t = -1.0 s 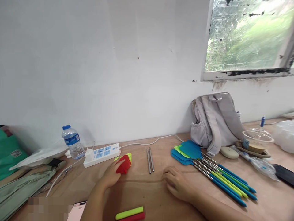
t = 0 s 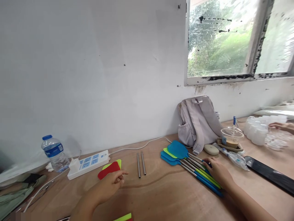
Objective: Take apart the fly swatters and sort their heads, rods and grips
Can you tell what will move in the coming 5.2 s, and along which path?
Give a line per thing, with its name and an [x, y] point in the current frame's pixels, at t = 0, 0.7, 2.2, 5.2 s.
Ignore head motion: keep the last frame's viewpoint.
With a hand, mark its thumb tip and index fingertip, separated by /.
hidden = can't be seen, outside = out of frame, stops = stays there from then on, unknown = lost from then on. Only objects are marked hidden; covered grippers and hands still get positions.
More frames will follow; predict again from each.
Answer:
blue swatter head: [178, 149] [152, 140] [69, 140] hidden
blue swatter grip: [209, 165] [179, 177] [122, 201] [114, 204]
steel rod: [196, 158] [169, 161] [78, 193] [215, 198]
left hand: [124, 181]/[128, 175] [153, 169]/[151, 164] [76, 160]/[80, 166] unknown
right hand: [204, 162]/[202, 163] [179, 175]/[176, 168] [134, 197]/[139, 192] [194, 216]/[197, 220]

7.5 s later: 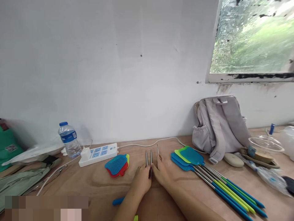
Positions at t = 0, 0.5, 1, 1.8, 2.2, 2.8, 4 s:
blue swatter head: [192, 155] [192, 155] [192, 155] [192, 155] [152, 142] [80, 144] [136, 143]
blue swatter grip: hidden hidden hidden [231, 187] [208, 196] [157, 213] outside
steel rod: [159, 155] [151, 161] stops
steel rod: hidden hidden hidden [213, 173] [169, 168] [114, 172] [135, 195]
left hand: [148, 177]/[153, 169] [148, 177]/[152, 169] [148, 178]/[151, 168] [150, 176]/[152, 172] [160, 168]/[163, 165] [94, 148]/[95, 164] [139, 156]/[138, 164]
right hand: [153, 164]/[157, 154] [150, 161]/[148, 156] [152, 162]/[151, 156] [222, 181]/[222, 183] [176, 179]/[174, 180] [142, 200]/[148, 216] outside

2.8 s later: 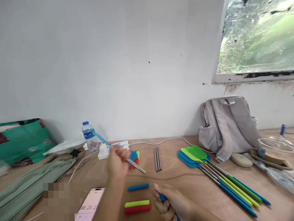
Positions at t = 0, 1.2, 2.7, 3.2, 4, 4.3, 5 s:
blue swatter head: [102, 139] [146, 140] [142, 146] [139, 142] [127, 158] [129, 157] [129, 159]
blue swatter grip: [165, 200] outside hidden hidden hidden hidden outside
steel rod: [130, 161] [146, 182] [159, 187] [160, 184] [172, 171] [172, 171] [172, 164]
left hand: [114, 142]/[115, 154] [149, 151]/[148, 157] [151, 152]/[151, 156] [146, 148]/[148, 153] [130, 157]/[128, 169] [132, 156]/[127, 167] unknown
right hand: [153, 184]/[158, 197] outside [155, 190]/[159, 190] [156, 193]/[156, 187] [171, 166]/[171, 154] [171, 166]/[171, 155] [169, 164]/[168, 157]

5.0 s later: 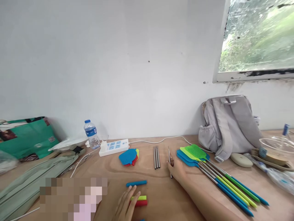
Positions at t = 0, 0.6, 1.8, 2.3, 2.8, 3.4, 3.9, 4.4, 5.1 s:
green swatter head: [196, 152] [196, 152] [196, 152] [201, 139] [142, 140] [132, 141] [80, 136] [51, 138] [51, 138]
blue swatter grip: [136, 183] [141, 183] [140, 191] [134, 189] stops
blue swatter grip: [142, 220] [137, 205] [135, 205] [138, 205] [121, 212] stops
green swatter grip: [243, 188] [243, 188] [234, 178] hidden hidden [168, 220] [164, 214] outside [128, 212]
yellow swatter grip: [139, 198] [140, 192] [139, 194] [142, 195] [128, 198] stops
red swatter grip: [140, 203] [138, 197] [140, 200] [143, 200] [126, 204] stops
steel rod: [170, 162] [160, 157] stops
steel rod: [216, 168] [216, 168] [217, 167] [217, 159] [159, 174] [148, 173] [117, 164] [91, 164] [90, 164]
right hand: [168, 162]/[167, 156] [161, 155]/[159, 154] [224, 173]/[223, 173] [221, 167]/[221, 170] unknown

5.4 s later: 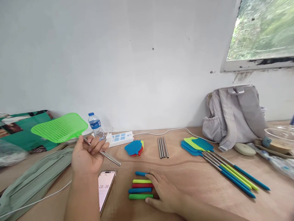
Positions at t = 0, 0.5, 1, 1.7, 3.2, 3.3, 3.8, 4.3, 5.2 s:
green swatter head: [61, 128] [88, 117] [92, 118] [94, 117] [153, 121] [148, 121] [167, 121] [170, 123] [144, 121]
blue swatter grip: [140, 190] [142, 190] [143, 190] [145, 187] stops
green swatter grip: [141, 196] [144, 194] [149, 195] [157, 186] stops
steel rod: [102, 153] [114, 154] [117, 154] [117, 154] [165, 170] [164, 171] [164, 169] [171, 171] [152, 149]
left hand: [86, 135]/[88, 143] [105, 132]/[107, 140] [109, 132]/[111, 140] [110, 132]/[112, 140] [160, 133]/[161, 143] [158, 132]/[158, 143] [164, 136]/[162, 151] [171, 141]/[170, 152] [141, 128]/[143, 133]
right hand: [148, 204]/[144, 177] [147, 204]/[141, 181] [152, 173]/[153, 167] [150, 173]/[150, 168] [169, 155]/[168, 156] [166, 154]/[167, 156] [166, 142]/[166, 140] [174, 134]/[173, 139] [159, 160]/[160, 162]

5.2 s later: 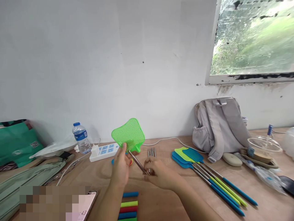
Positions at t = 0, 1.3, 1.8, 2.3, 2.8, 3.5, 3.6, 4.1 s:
green swatter head: [129, 135] [116, 162] [118, 161] [120, 161] [120, 162] [116, 164] stops
blue fly swatter: [218, 174] [218, 174] [218, 174] [218, 174] [217, 171] [161, 176] [157, 174] [143, 179]
steel rod: [139, 164] [157, 159] stops
left hand: [126, 142]/[129, 147] [115, 161]/[112, 167] [118, 165]/[114, 170] [117, 159]/[115, 164] [120, 158]/[118, 162] [157, 164]/[163, 170] [152, 163]/[157, 174] [132, 150]/[137, 163]
right hand: [145, 177]/[146, 180] [161, 159]/[159, 161] [188, 196]/[179, 194] [223, 175]/[220, 174] [222, 175]/[220, 176] [165, 191]/[164, 195] [160, 192]/[159, 199] [156, 185]/[155, 203]

